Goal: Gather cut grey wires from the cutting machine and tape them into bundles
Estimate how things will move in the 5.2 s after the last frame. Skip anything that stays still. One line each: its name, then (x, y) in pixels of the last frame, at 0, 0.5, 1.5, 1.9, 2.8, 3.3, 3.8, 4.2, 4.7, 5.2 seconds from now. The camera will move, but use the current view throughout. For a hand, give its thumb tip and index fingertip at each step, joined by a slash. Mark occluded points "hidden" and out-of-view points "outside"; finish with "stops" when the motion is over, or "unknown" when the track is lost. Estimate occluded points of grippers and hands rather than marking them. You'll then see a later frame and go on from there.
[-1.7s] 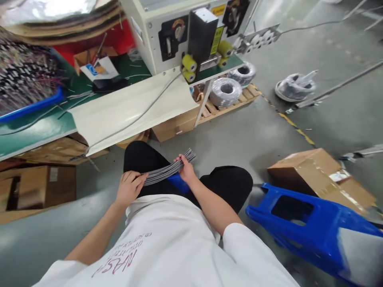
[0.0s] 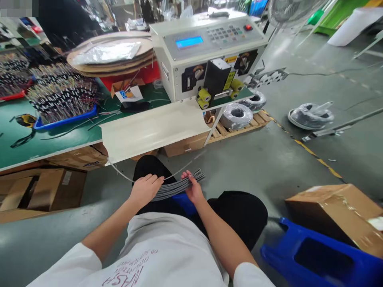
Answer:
single grey wire: (150, 183) (142, 189) hidden hidden hidden hidden hidden hidden hidden hidden
single grey wire: hidden (132, 138) (132, 138) (132, 138) (154, 156) (149, 186) hidden hidden hidden hidden
left hand: (159, 182)/(163, 177) (154, 193)/(159, 187) (149, 189)/(155, 183) (152, 188)/(157, 179) (162, 159)/(163, 153) (164, 189)/(164, 188) (147, 191)/(147, 182) (143, 189)/(142, 186) (146, 189)/(147, 188) (155, 175)/(158, 170)

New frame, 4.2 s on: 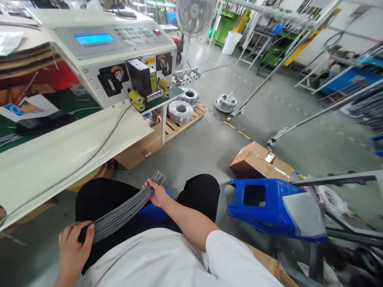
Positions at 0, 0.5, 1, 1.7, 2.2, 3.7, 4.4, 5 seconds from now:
bundle of cut grey wires: (123, 214) (128, 210) (126, 212) (126, 211) (126, 210) (129, 209) (124, 213) (125, 211)
single grey wire: (78, 170) (78, 170) (78, 170) (91, 205) (92, 227) hidden hidden hidden
single grey wire: hidden hidden hidden hidden (114, 118) (114, 118) (90, 164) (93, 233)
left hand: (93, 226)/(91, 223) (98, 222)/(100, 220) (101, 202)/(103, 194) (103, 202)/(108, 192) (108, 222)/(114, 212) (109, 211)/(114, 198) (103, 168)/(92, 153) (110, 226)/(114, 220)

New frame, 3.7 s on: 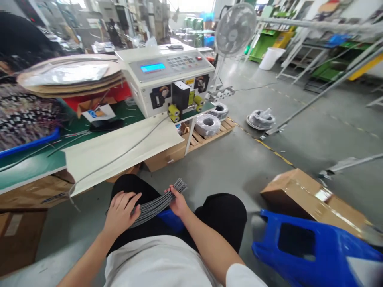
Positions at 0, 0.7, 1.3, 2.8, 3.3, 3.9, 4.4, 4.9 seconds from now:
bundle of cut grey wires: (151, 209) (145, 212) (146, 209) (150, 210) (144, 212) (146, 210) (146, 208) (142, 211)
single grey wire: (117, 158) (126, 161) (119, 222) hidden hidden hidden hidden hidden
single grey wire: hidden hidden hidden (118, 158) (118, 158) (120, 208) (119, 221) hidden
left hand: (135, 206)/(141, 195) (138, 166)/(133, 152) (134, 220)/(137, 215) (135, 209)/(142, 201) (145, 165)/(137, 145) (126, 209)/(130, 202) (128, 223)/(130, 220) (118, 218)/(118, 208)

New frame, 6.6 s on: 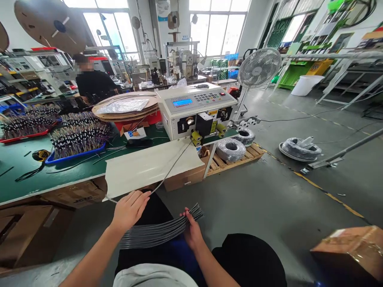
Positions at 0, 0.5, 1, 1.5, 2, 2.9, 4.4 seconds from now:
single grey wire: (144, 196) (130, 227) hidden hidden hidden hidden hidden
single grey wire: hidden hidden (155, 176) (155, 176) (155, 176) (155, 176) (143, 226)
left hand: (146, 199)/(150, 192) (130, 229)/(137, 222) (124, 249)/(133, 242) (123, 236)/(130, 230) (172, 228)/(176, 219) (167, 202)/(170, 187) (148, 237)/(154, 228)

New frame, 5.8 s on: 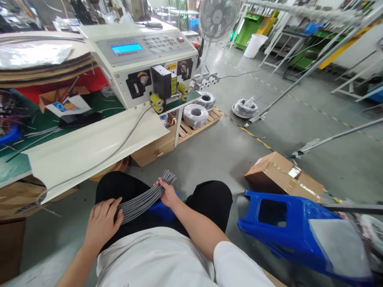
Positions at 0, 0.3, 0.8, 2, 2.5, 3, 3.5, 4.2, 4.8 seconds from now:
single grey wire: (99, 164) (99, 164) (105, 202) hidden hidden hidden hidden hidden hidden
single grey wire: hidden hidden hidden (98, 157) (98, 157) (98, 157) (100, 171) (103, 225) hidden
left hand: (119, 210)/(121, 198) (123, 171)/(115, 155) (118, 199)/(123, 191) (113, 215)/(112, 204) (116, 212)/(116, 204) (125, 199)/(131, 185) (108, 175)/(110, 167) (118, 221)/(122, 214) (111, 224)/(110, 210)

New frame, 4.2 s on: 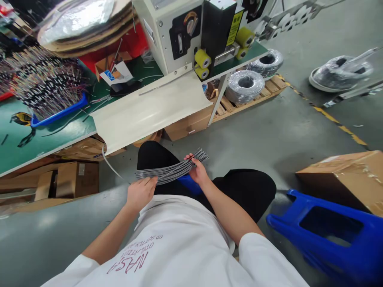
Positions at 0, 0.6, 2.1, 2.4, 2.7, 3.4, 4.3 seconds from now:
single grey wire: (165, 84) (165, 84) (143, 137) (146, 173) (142, 189) hidden hidden
single grey wire: hidden hidden hidden hidden hidden (141, 114) (131, 125)
left hand: (155, 183)/(157, 178) (149, 183)/(148, 172) (146, 142)/(147, 132) (148, 175)/(153, 169) (150, 190)/(153, 187) (147, 182)/(149, 170) (161, 130)/(152, 110)

